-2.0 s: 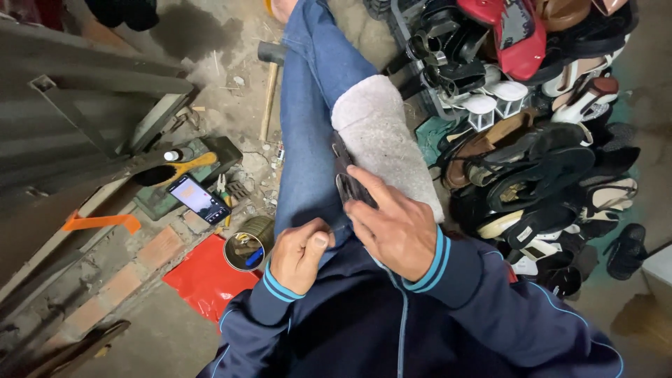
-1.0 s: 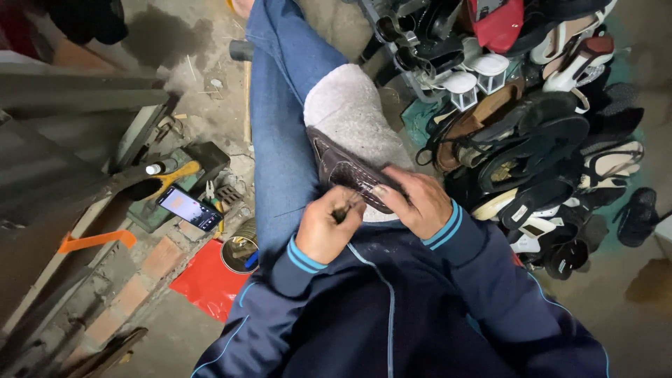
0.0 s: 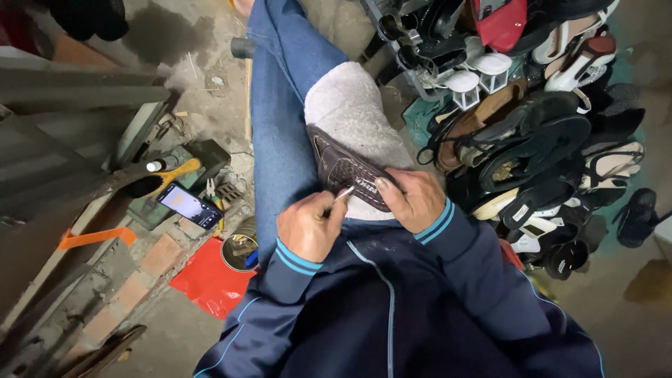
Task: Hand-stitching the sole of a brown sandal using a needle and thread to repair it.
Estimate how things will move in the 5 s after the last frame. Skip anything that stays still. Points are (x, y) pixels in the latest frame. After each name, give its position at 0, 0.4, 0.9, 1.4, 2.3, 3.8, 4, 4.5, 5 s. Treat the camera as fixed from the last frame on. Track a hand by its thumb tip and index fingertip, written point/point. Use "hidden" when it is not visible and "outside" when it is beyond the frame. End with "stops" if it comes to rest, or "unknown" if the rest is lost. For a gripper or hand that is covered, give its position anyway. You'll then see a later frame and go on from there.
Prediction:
brown leather sandal: (351, 171) (350, 169) (351, 169) (345, 180) (323, 190) (365, 158) stops
stitching awl needle: (340, 197) (349, 189) (349, 192) (259, 256) (307, 237) (364, 203) (369, 204) (379, 206) (379, 209)
left hand: (343, 196)/(331, 219) (351, 188)/(349, 189) (353, 189)/(353, 185) (284, 252)/(277, 267) (323, 227)/(329, 220) (367, 224)/(365, 189) (375, 218)/(379, 189) (389, 201)/(401, 177) (387, 206)/(399, 182)
right hand: (380, 171)/(399, 200) (380, 172)/(398, 201) (380, 174)/(400, 200) (365, 212)/(388, 205) (353, 207)/(363, 218) (426, 174)/(423, 204) (425, 175)/(422, 203) (420, 173)/(421, 200) (405, 187)/(418, 200)

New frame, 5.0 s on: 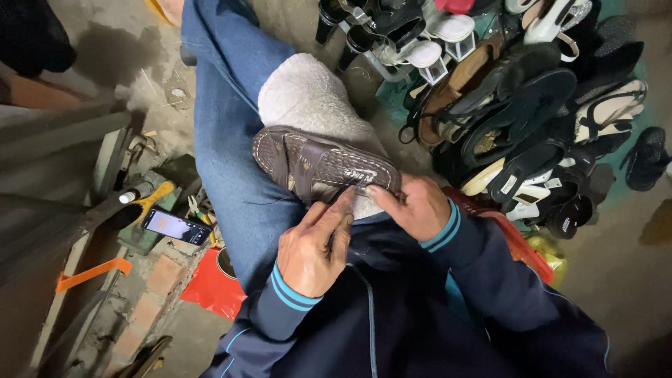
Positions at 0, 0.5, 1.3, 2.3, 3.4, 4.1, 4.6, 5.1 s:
brown leather sandal: (324, 165) (306, 188) (302, 193) (266, 201) (266, 212) (274, 209) (315, 201) (314, 267)
stitching awl needle: (338, 223) (324, 230) (303, 240) (287, 213) (235, 280) (246, 265) (262, 286) outside
left hand: (346, 217)/(355, 191) (307, 244)/(314, 213) (321, 224)/(323, 205) (272, 237)/(282, 236) (249, 274)/(239, 291) (262, 257)/(261, 267) (274, 281)/(280, 286) outside
right hand: (368, 190)/(387, 198) (331, 219)/(348, 212) (326, 215)/(346, 201) (298, 230)/(293, 238) (310, 230)/(299, 222) (288, 256)/(262, 221) (356, 237)/(371, 256) (383, 332)/(396, 355)

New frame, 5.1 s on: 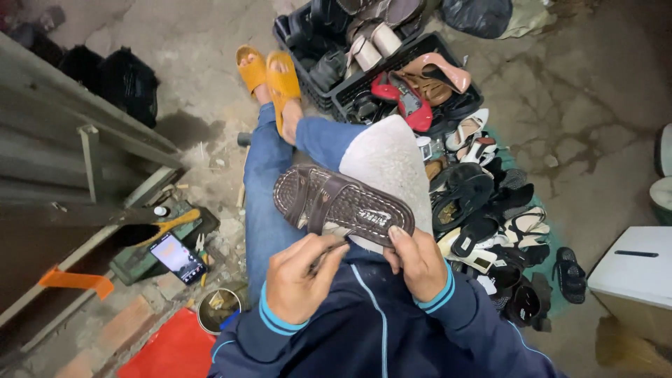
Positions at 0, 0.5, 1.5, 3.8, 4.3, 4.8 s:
brown leather sandal: (343, 206) (348, 209) (358, 201) (317, 197) (333, 196) (341, 198)
left hand: (344, 248)/(341, 244) (365, 247)/(365, 247) (337, 242)/(339, 261) (319, 224)/(326, 213) (332, 212)/(343, 208) (259, 221)/(241, 202)
right hand: (393, 228)/(398, 267) (390, 234)/(387, 252) (389, 214)/(381, 217) (333, 218)/(353, 219) (358, 203)/(361, 209) (375, 196)/(368, 193)

